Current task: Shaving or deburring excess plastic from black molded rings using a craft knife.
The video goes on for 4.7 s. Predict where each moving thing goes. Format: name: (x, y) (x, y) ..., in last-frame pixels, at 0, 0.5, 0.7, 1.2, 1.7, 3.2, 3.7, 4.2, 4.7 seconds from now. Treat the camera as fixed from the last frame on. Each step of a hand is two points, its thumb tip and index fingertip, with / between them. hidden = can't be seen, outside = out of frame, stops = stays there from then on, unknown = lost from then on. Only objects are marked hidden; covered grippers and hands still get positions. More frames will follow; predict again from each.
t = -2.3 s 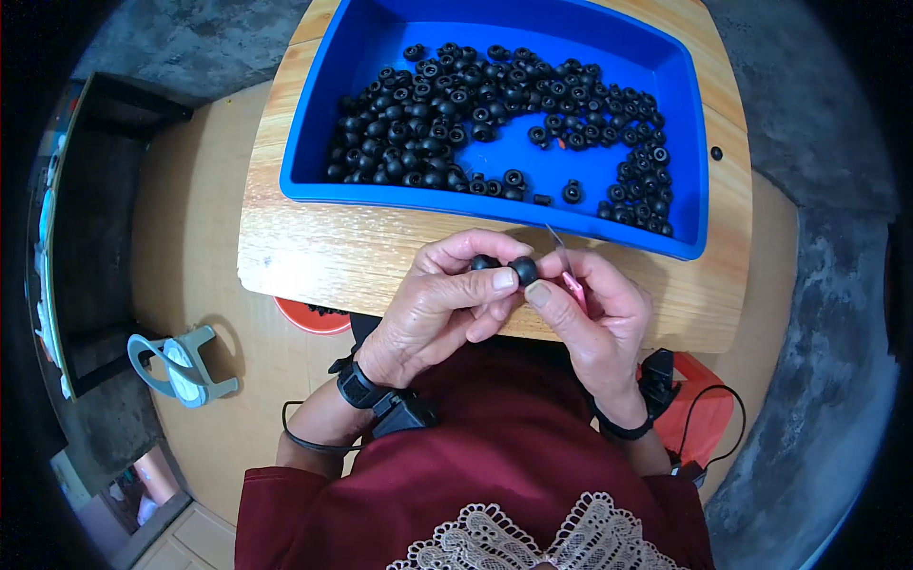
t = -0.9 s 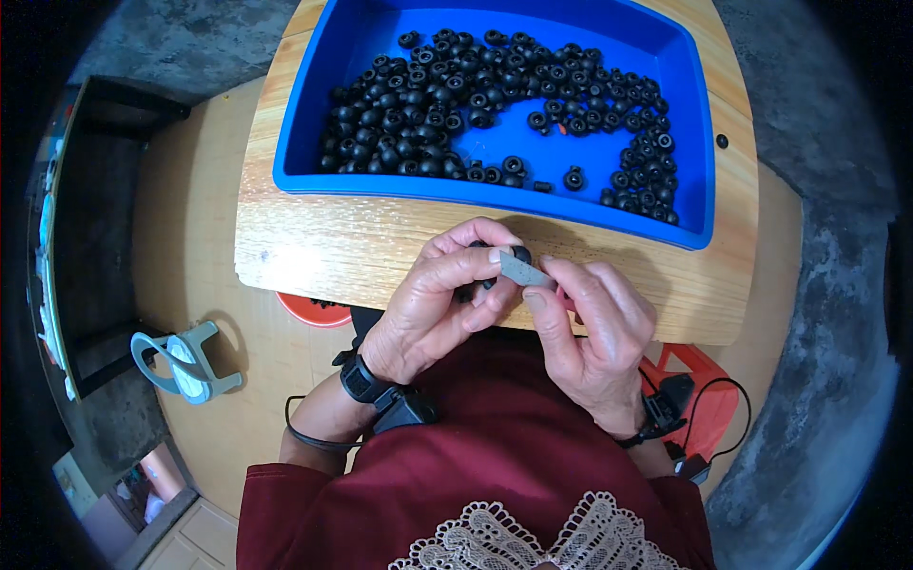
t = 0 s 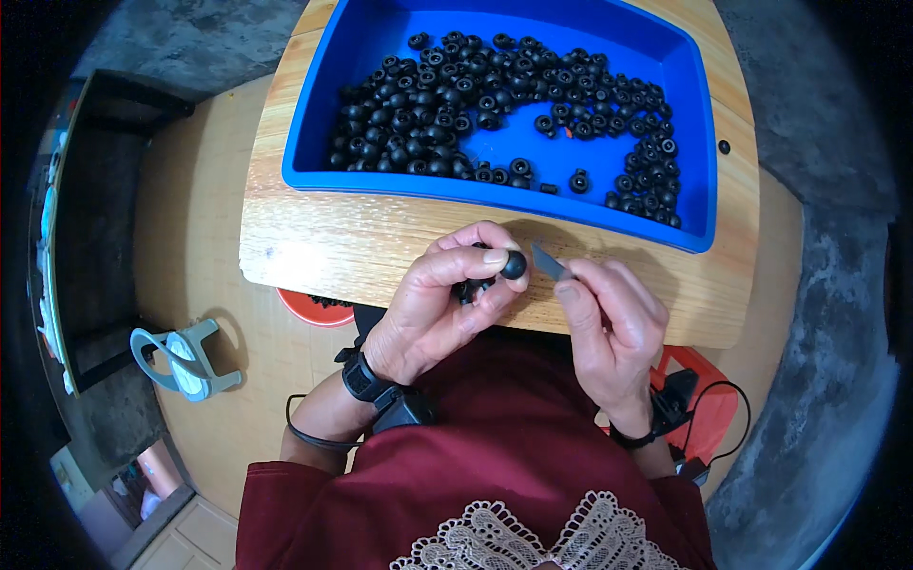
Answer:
pink-handled craft knife: (569, 278) (584, 245) (601, 172) (535, 165) (549, 160) (587, 284) (552, 294) (548, 292) (578, 269)
handful of black plastic rings: (472, 286) (470, 282) (468, 280) (464, 266) (469, 272) (468, 276) (470, 280) (469, 284) (462, 287)
black plastic ring: (521, 167) (521, 167) (521, 167) hidden hidden (513, 262) (516, 264) (514, 268) (505, 277)
left hand: (488, 254)/(504, 253) (484, 243)/(499, 240) (472, 237)/(497, 237) (469, 221)/(488, 232) (475, 227)/(493, 238) (493, 255)/(497, 246) (488, 261)/(499, 248) (488, 267)/(498, 257) (484, 268)/(496, 257)
right hand: (561, 282)/(573, 269) (572, 248)/(588, 238) (576, 183)/(584, 166) (538, 175)/(532, 168) (555, 181)/(553, 171) (557, 293)/(574, 264) (529, 300)/(553, 268) (533, 297)/(551, 273) (572, 282)/(582, 269)

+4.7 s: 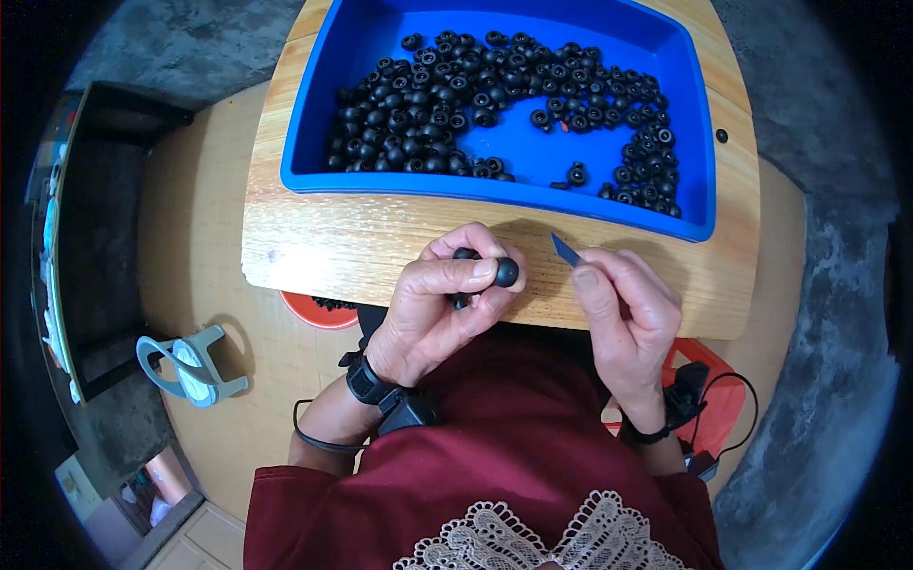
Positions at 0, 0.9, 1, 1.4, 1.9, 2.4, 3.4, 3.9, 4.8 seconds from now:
pink-handled craft knife: (578, 261) (565, 282) (564, 285) (561, 276) (561, 270) (574, 271) (554, 290) (606, 250) (606, 176)
handful of black plastic rings: (462, 282) (475, 291) (477, 292) (473, 278) (473, 263) (476, 279) (468, 291) (468, 286) (479, 277)
black plastic ring: (576, 175) (576, 175) (576, 175) (576, 175) (576, 175) (576, 175) (576, 175) (576, 175) (570, 193)
left hand: (483, 262)/(495, 251) (489, 255)/(500, 257) (489, 253)/(503, 255) (493, 269)/(513, 245) (498, 269)/(509, 245) (494, 266)/(513, 248) (489, 258)/(502, 247) (485, 261)/(503, 246) (495, 238)/(515, 233)
right hand: (572, 274)/(582, 261) (535, 288)/(540, 266) (533, 289)/(540, 265) (529, 281)/(543, 266) (531, 269)/(538, 269) (545, 272)/(552, 273) (531, 296)/(554, 266) (593, 254)/(614, 246) (578, 196)/(572, 167)

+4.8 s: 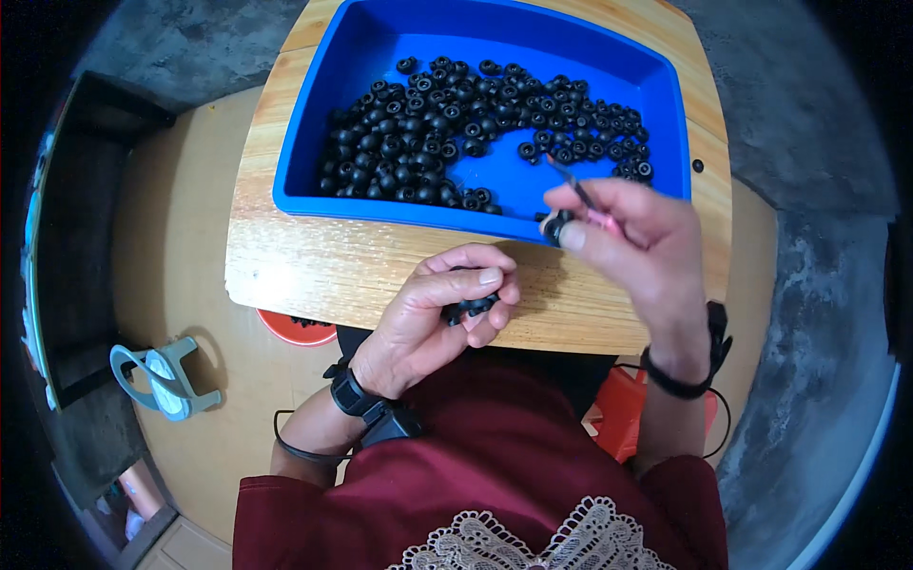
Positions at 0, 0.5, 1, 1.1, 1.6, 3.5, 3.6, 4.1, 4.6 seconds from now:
pink-handled craft knife: (593, 212) (571, 309) (555, 319) (551, 317) (551, 309) (579, 318) (576, 317) (536, 316) (532, 313)
handful of black plastic rings: (469, 305) (476, 308) (479, 286) (477, 285) (477, 286) (466, 310) stops
black plastic ring: (558, 227) (525, 282) (521, 286) (519, 287) (518, 291) (500, 286) stops
left hand: (485, 268)/(504, 263) (496, 274)/(512, 264) (498, 291)/(510, 265) (497, 294)/(508, 266) (496, 294)/(503, 272) (478, 276)/(493, 272) (477, 276)/(491, 272) (470, 277)/(491, 270) (470, 278)/(490, 272)
right hand: (566, 230)/(561, 202) (538, 298)/(551, 288) (531, 307)/(546, 285) (528, 304)/(545, 284) (519, 307)/(530, 273) (566, 329)/(579, 285) (561, 328)/(575, 284) (519, 328)/(543, 296) (518, 323)/(536, 297)

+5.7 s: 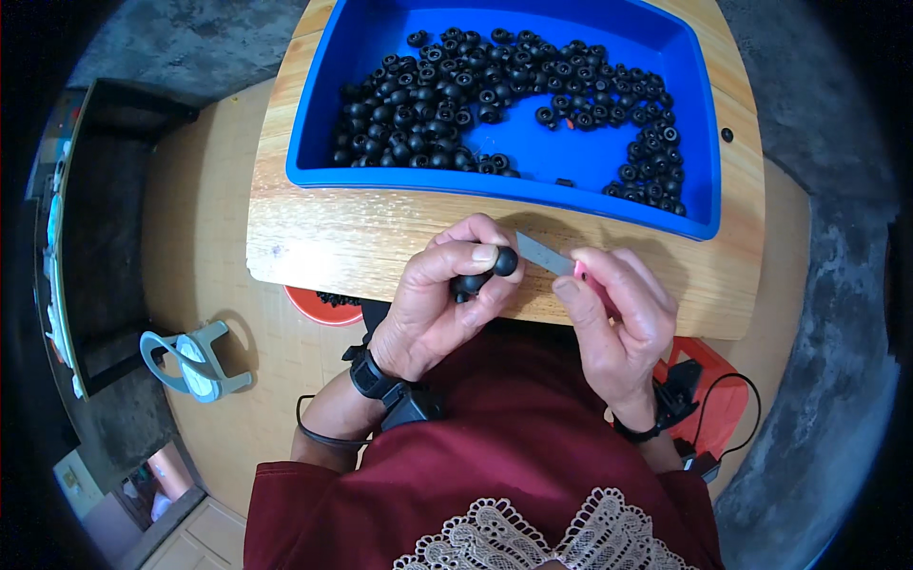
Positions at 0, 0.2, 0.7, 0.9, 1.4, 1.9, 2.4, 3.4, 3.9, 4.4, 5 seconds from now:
pink-handled craft knife: (575, 269) (551, 290) (550, 286) (552, 286) (582, 254) (656, 199) (602, 124) (572, 236) (574, 266) (563, 271) (561, 260)
handful of black plastic rings: (469, 284) (470, 284) (471, 286) (470, 286) (471, 285) (475, 280) (474, 278) (480, 251) (477, 288) (476, 291) (470, 291)
black plastic ring: hidden hidden hidden hidden hidden hidden hidden (531, 244) (520, 253) (518, 254) (513, 266)
left hand: (480, 250)/(497, 251) (482, 249)/(497, 245) (479, 256)/(495, 250) (484, 256)/(496, 251) (483, 250)/(498, 247) (486, 241)/(499, 235) (471, 226)/(489, 232) (495, 257)/(512, 228) (495, 255)/(521, 237) (495, 256)/(527, 240) (490, 260)/(503, 242)
right hand: (563, 281)/(576, 260) (539, 299)/(556, 277) (538, 296)/(555, 278) (539, 295)/(554, 280) (575, 265)/(585, 251) (652, 217)/(646, 216) (600, 142)/(607, 145) (530, 257)/(545, 238) (537, 266)/(553, 255) (539, 266)/(537, 234) (533, 260)/(543, 250)

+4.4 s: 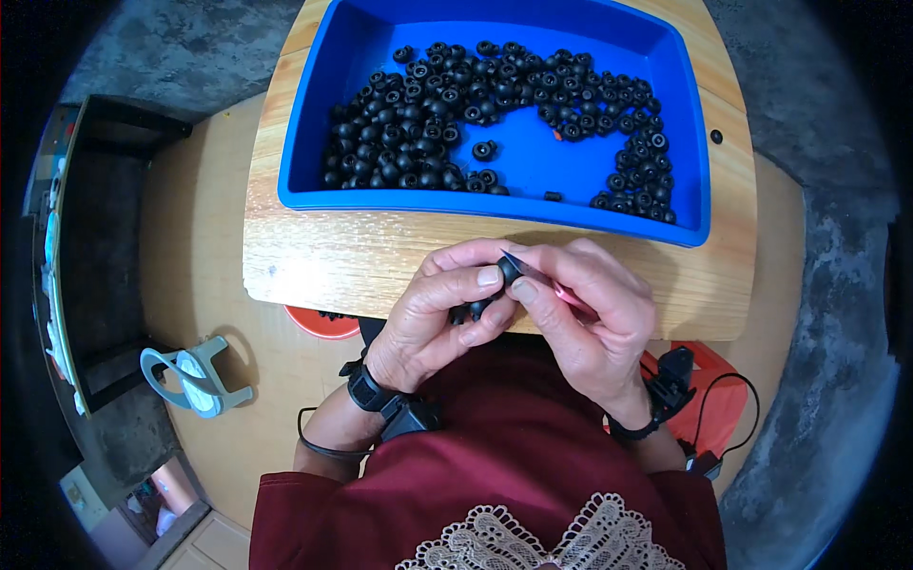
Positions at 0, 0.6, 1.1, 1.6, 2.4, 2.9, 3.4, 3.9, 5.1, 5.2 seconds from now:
pink-handled craft knife: (553, 286) (552, 275) (549, 294) (534, 298) (532, 299) (567, 268) (537, 310) (531, 306) (509, 289) (500, 294)
handful of black plastic rings: (469, 308) (463, 307) (457, 302) (461, 303) (462, 303) (450, 315) (453, 310) (452, 308) (446, 326) (436, 337)
black plastic ring: (509, 271) (504, 282) (500, 271) (501, 267) (500, 269) (492, 292) (491, 278) (492, 276) (483, 297) (470, 312)
left hand: (487, 273)/(517, 255) (482, 276)/(494, 259) (473, 271)/(484, 253) (469, 264)/(488, 252) (467, 267)/(492, 253) (468, 279)/(478, 279) (463, 275)/(479, 272) (462, 271)/(482, 263) (461, 294)/(472, 287) (450, 304)/(457, 295)
right hand: (530, 282)/(526, 251) (524, 276)/(534, 265) (533, 298)/(545, 277) (513, 309)/(531, 268) (513, 309)/(537, 283) (554, 275)/(571, 264) (521, 320)/(543, 299) (513, 319)/(535, 297) (487, 301)/(505, 289) (477, 310)/(494, 299)

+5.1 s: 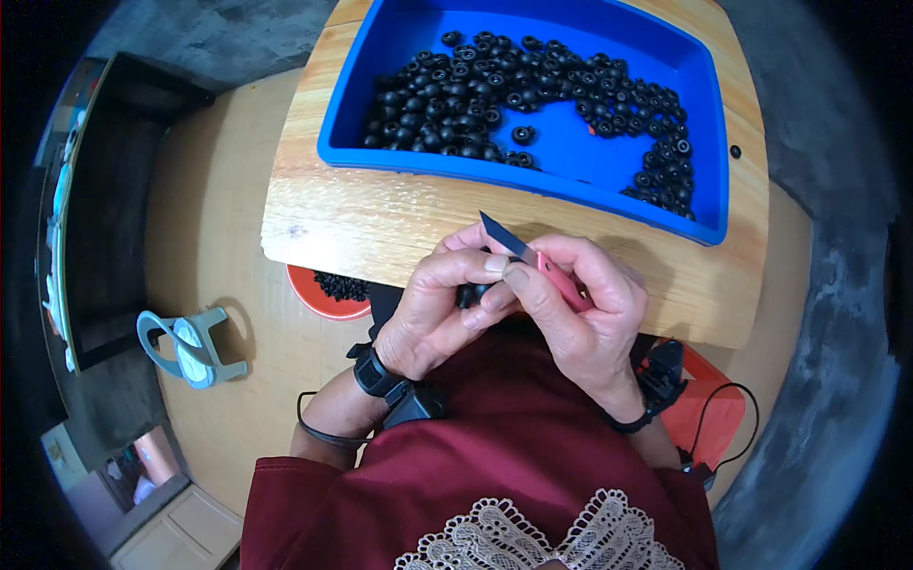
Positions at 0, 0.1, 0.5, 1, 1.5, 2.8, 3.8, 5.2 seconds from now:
pink-handled craft knife: (539, 261) (529, 265) (537, 282) (539, 299) (662, 269) (713, 202) (729, 199) (637, 118)
blue plastic tray of black rings: (534, 105) (534, 105) (534, 105) (534, 105) (534, 105) (539, 64) (544, 86) (535, 97)
handful of black plastic rings: (472, 294) (460, 304) (345, 341) hidden hidden hidden hidden hidden
black plastic ring: (512, 266) (498, 281) (348, 340) hidden hidden hidden hidden hidden
left hand: (490, 263)/(502, 256) (478, 272)/(486, 263) (333, 333)/(340, 325) (292, 280)/(303, 278) (274, 300)/(291, 295) (305, 51)/(288, 71) (339, 131)/(330, 143) (289, 164)/(288, 149)
right hand: (517, 271)/(535, 261) (506, 279)/(523, 271) (515, 288)/(522, 281) (515, 308)/(519, 298) (639, 279)/(636, 264) (688, 197)/(684, 208) (710, 190)/(711, 194) (615, 119)/(613, 126)

